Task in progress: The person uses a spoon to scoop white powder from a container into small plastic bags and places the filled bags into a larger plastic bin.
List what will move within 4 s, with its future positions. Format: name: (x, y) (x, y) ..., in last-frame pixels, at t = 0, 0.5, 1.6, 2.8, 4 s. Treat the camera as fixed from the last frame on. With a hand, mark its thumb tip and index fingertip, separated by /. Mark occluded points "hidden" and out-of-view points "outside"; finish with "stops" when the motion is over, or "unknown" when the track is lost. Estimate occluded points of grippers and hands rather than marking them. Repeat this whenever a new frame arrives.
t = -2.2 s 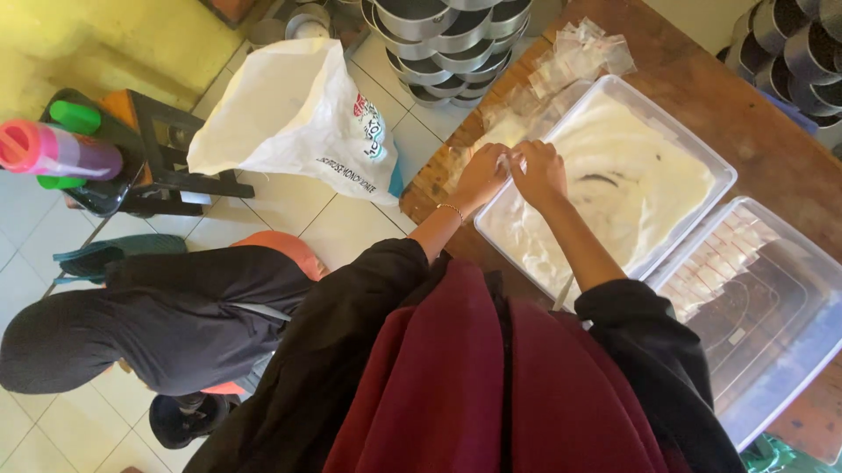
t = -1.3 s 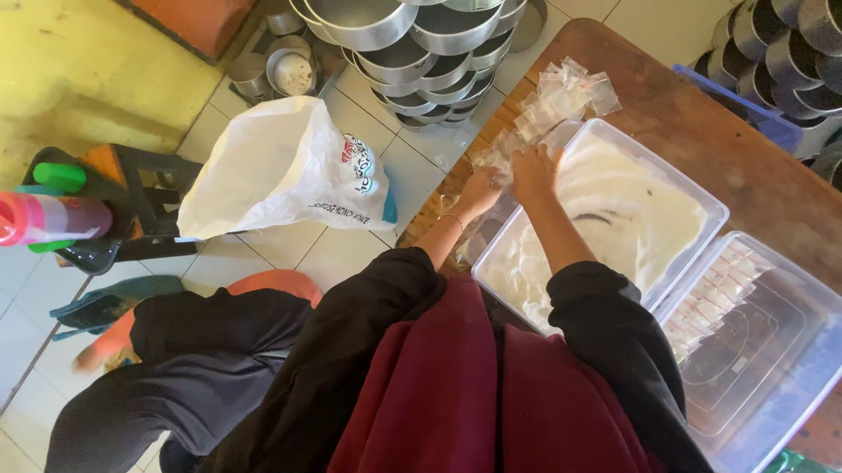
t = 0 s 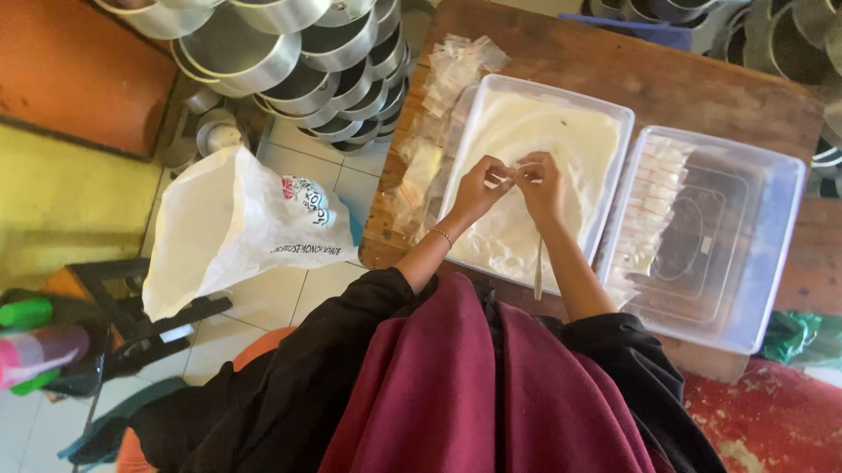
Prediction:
metal spoon: (538, 260) (538, 260) (538, 260) (538, 260) (580, 223)
small clear zip bag: (512, 175) (547, 198) (555, 217) (548, 216) (489, 185)
left hand: (513, 180)/(504, 169) (539, 196)/(539, 193) (546, 213)/(542, 208) (539, 212)/(537, 208) (492, 186)/(490, 185)
right hand: (511, 170)/(524, 160) (551, 200)/(561, 188) (564, 218)/(579, 209) (554, 218)/(564, 217) (600, 226)/(586, 226)

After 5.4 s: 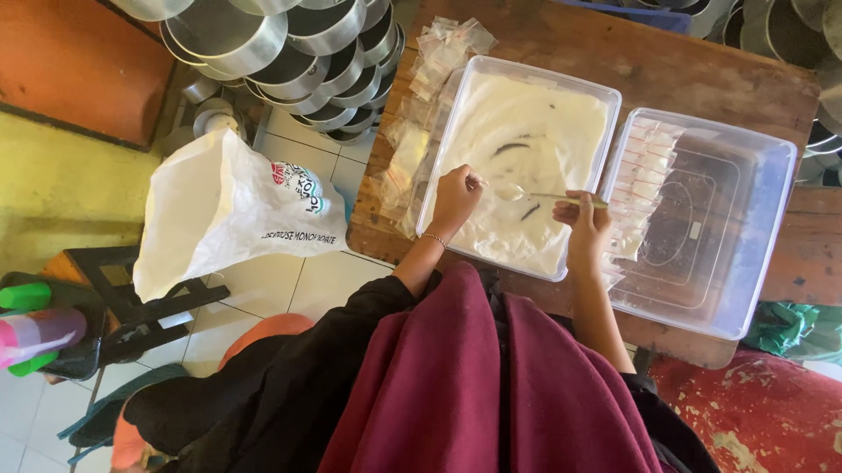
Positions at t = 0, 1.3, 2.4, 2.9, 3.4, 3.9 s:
metal spoon: (550, 196) (510, 158) (508, 209) (528, 206) (532, 204) (517, 181)
small clear zip bag: (479, 184) (503, 162) (467, 173) (467, 187) (471, 184) (485, 179)
left hand: (477, 184)/(478, 181) (502, 166)/(497, 165) (466, 169)/(464, 169) (466, 183)/(462, 180) (470, 180)/(464, 179) (478, 172)/(473, 172)
right hand: (588, 195)/(571, 194) (513, 155)/(513, 151) (553, 196)/(535, 200) (584, 195)/(565, 197) (597, 183)/(576, 187) (576, 138)/(559, 149)

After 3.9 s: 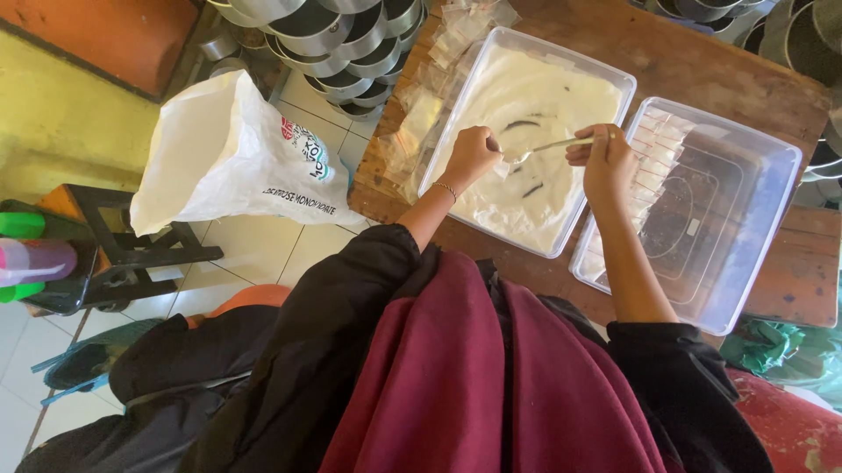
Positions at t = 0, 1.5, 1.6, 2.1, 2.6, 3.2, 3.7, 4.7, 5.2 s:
metal spoon: (553, 145) (537, 188) (538, 199) stops
small clear zip bag: (504, 162) (507, 150) (512, 151) (522, 166) (524, 168) (521, 172) (519, 171) (520, 177) (521, 179)
left hand: (498, 154)/(493, 153) (506, 142)/(498, 136) (511, 142)/(503, 138) (529, 153)/(518, 146) (522, 154)/(522, 153) (522, 155)/(523, 152) (518, 151)/(520, 152) (521, 159)/(522, 157) (521, 161)/(524, 158)
right hand: (604, 126)/(584, 136) (518, 243)/(525, 232) (522, 214)/(531, 207) (534, 163)/(540, 160) (539, 157)/(544, 157) (534, 156)/(536, 156) (541, 162)/(546, 162) (534, 162)/(536, 162) (533, 163)/(535, 164)

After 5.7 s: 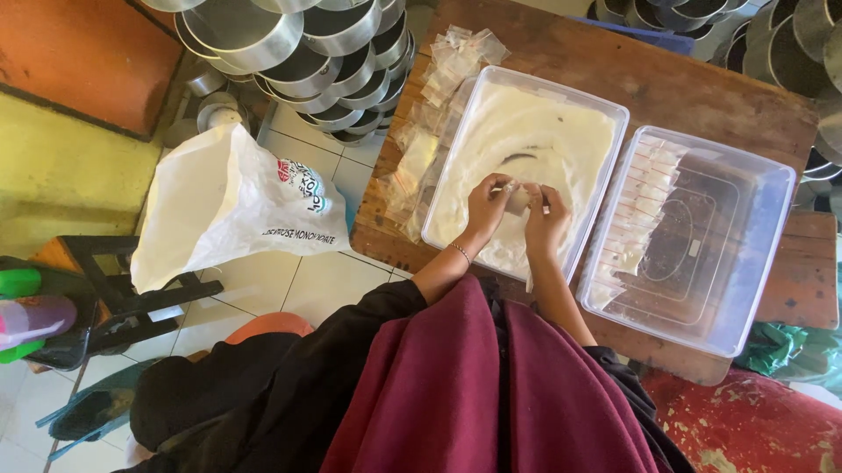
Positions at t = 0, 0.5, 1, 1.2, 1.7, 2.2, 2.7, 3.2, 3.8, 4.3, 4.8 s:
small clear zip bag: (518, 198) (514, 201) (518, 200) (520, 200) (520, 201) (522, 201) (544, 207) (605, 235) (603, 255) (598, 260) hidden
left hand: (512, 183)/(513, 181) (508, 185)/(509, 182) (510, 185)/(511, 184) (513, 183)/(515, 183) (519, 189)/(520, 188) (513, 185)/(516, 185) (535, 192)/(535, 193) (597, 216)/(594, 215) (599, 237)/(595, 239) (595, 266)/(587, 256) (537, 201)/(543, 196)
right hand: (532, 187)/(532, 185) (519, 187)/(523, 187) (531, 187)/(522, 187) (541, 187)/(525, 188) (534, 190)/(532, 190) (541, 189)/(535, 191) (559, 197)/(558, 197) (625, 222)/(626, 223) (614, 252)/(616, 250) (605, 253)/(614, 248) (554, 185)/(559, 175)

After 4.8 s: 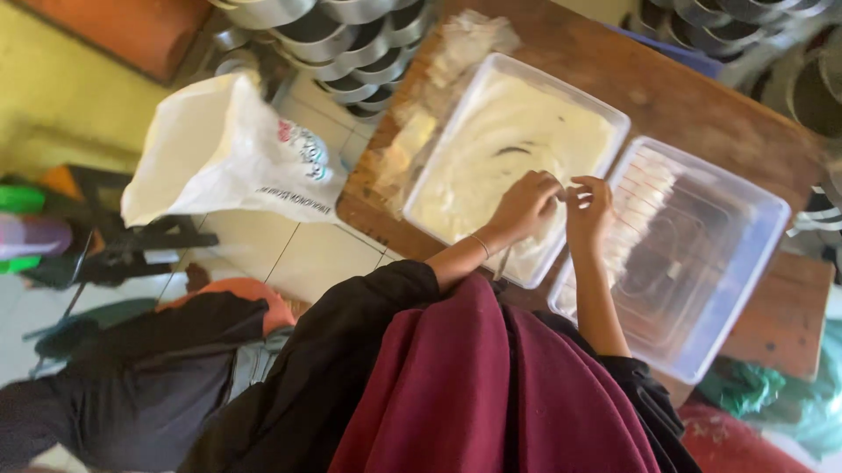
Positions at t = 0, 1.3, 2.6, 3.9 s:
small clear zip bag: hidden (388, 182) (397, 164) (481, 179)
left hand: (552, 202)/(558, 197) (383, 184)/(376, 165) (384, 164)/(384, 156) (479, 178)/(480, 170)
right hand: (572, 189)/(578, 180) (401, 190)/(390, 160) (410, 162)/(411, 158) (485, 173)/(488, 174)

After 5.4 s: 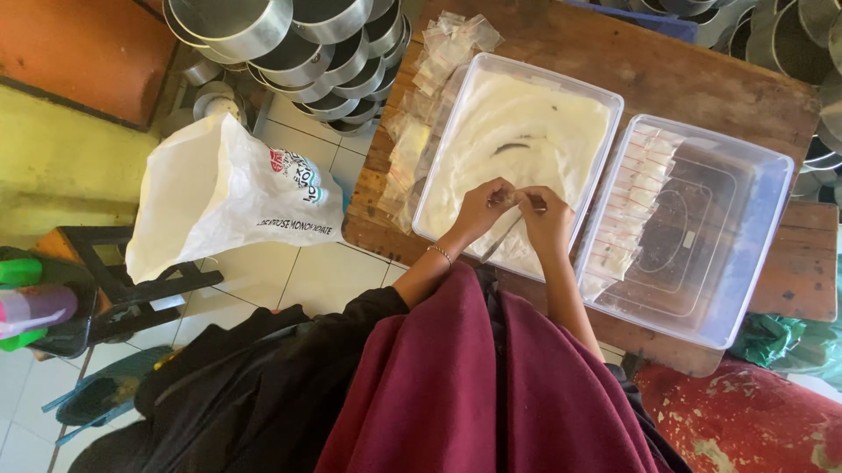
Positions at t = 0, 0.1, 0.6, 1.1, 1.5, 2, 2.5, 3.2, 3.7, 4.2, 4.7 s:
metal spoon: (507, 233) (507, 233) (507, 233) (507, 233) (507, 233) (507, 233) (507, 233) (517, 229) (560, 217) (533, 226) (555, 214)
small clear zip bag: (517, 198) (520, 198) (518, 201) (516, 202) (515, 201) (513, 199) (488, 199) (473, 189) (454, 186) (442, 181) (452, 183)
left hand: (517, 198)/(513, 195) (517, 200)/(512, 197) (516, 204)/(511, 198) (515, 203)/(508, 198) (516, 207)/(510, 201) (505, 208)/(518, 190) (489, 195)/(490, 190) (476, 183)/(474, 182) (454, 180)/(456, 178) (439, 178)/(441, 175) (454, 179)/(452, 177)
right hand: (521, 197)/(522, 191) (524, 195)/(526, 192) (523, 199)/(530, 198) (521, 199)/(527, 197) (517, 200)/(519, 204) (518, 208)/(523, 209) (509, 251)/(495, 237) (497, 256)/(492, 251) (569, 219)/(565, 217) (548, 220)/(538, 217) (583, 213)/(571, 209)

